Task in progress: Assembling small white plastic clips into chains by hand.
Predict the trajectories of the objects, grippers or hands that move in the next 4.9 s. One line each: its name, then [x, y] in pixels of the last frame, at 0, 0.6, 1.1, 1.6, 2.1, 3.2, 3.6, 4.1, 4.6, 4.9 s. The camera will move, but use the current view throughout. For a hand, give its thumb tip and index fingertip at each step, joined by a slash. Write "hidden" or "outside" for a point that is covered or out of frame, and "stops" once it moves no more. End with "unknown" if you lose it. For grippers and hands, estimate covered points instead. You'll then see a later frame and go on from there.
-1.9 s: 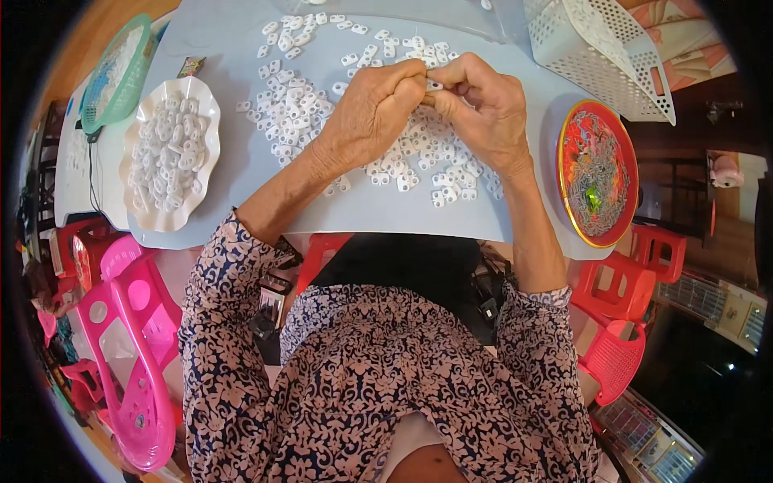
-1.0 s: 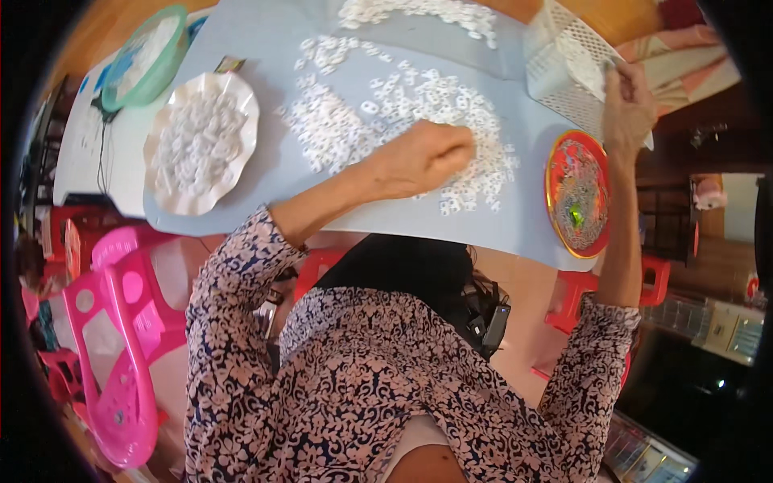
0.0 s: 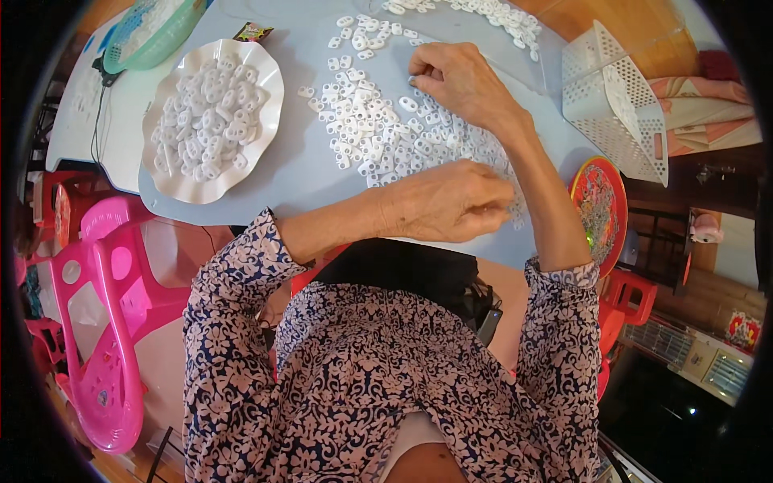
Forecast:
small white plastic clip: hidden [465, 99] [469, 95] [464, 90] [423, 47] [405, 46] [480, 181] [470, 160] [473, 145] [468, 121]
left hand: [496, 217]/[485, 207] [454, 85]/[465, 112] [462, 104]/[468, 111] [459, 94]/[464, 104] [407, 45]/[419, 55] [394, 44]/[403, 57] [472, 182]/[478, 179] [464, 167]/[468, 161] [468, 153]/[468, 152] [463, 128]/[465, 132]
right hand: [423, 79]/[418, 70] [480, 95]/[472, 92] [480, 102]/[476, 100] [487, 102]/[483, 105] [472, 134]/[470, 123] [552, 128]/[551, 125] [511, 129]/[501, 120] [534, 124]/[529, 120] [527, 127]/[531, 128] [494, 126]/[487, 115]

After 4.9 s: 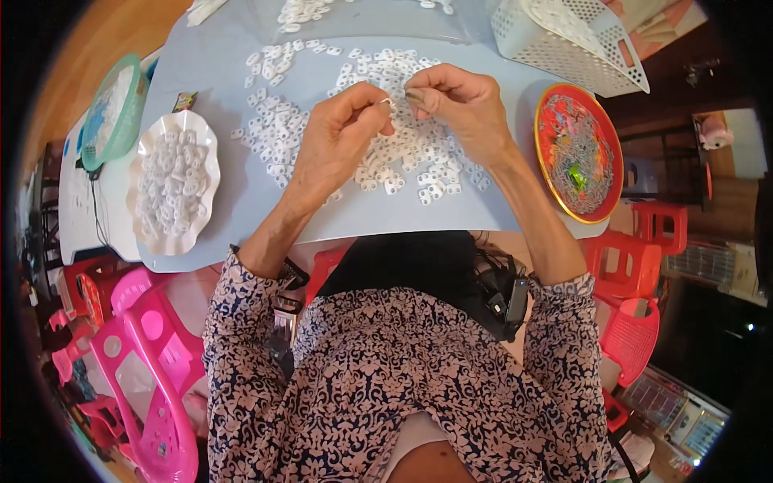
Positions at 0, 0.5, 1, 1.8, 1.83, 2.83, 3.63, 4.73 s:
small white plastic clip: [386, 101] [384, 99] [384, 101] [393, 107] [393, 107] [391, 105] [396, 102] [410, 98]
left hand: [382, 110]/[389, 113] [380, 107]/[386, 113] [381, 107]/[385, 117] [385, 114]/[390, 126] [386, 114]/[391, 126] [388, 117]/[392, 124] [392, 111]/[398, 121] [289, 70]/[290, 72]
right hand: [415, 95]/[407, 88] [405, 103]/[400, 84] [407, 105]/[400, 85] [406, 107]/[399, 101] [407, 106]/[400, 101] [405, 103]/[403, 105] [406, 100]/[404, 104] [413, 96]/[410, 92]

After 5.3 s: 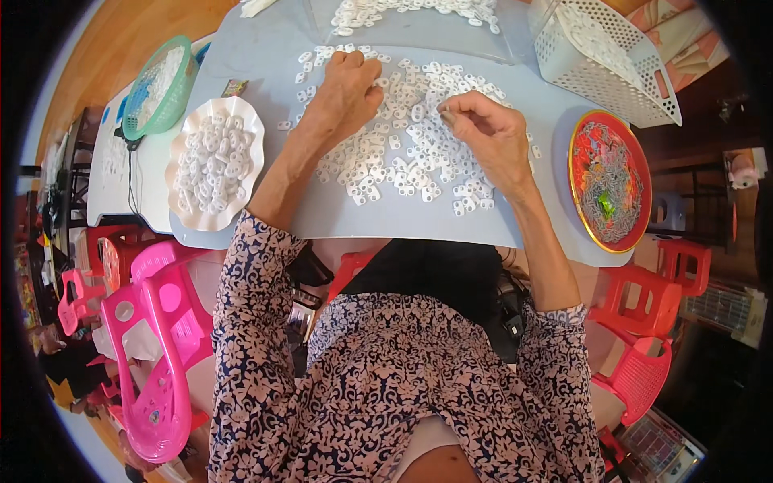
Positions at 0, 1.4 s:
small white plastic clip: [380, 82] [425, 106]
left hand: [370, 88]/[373, 83] [424, 114]/[434, 105]
right hand: [446, 119]/[441, 111] [453, 105]/[440, 104]

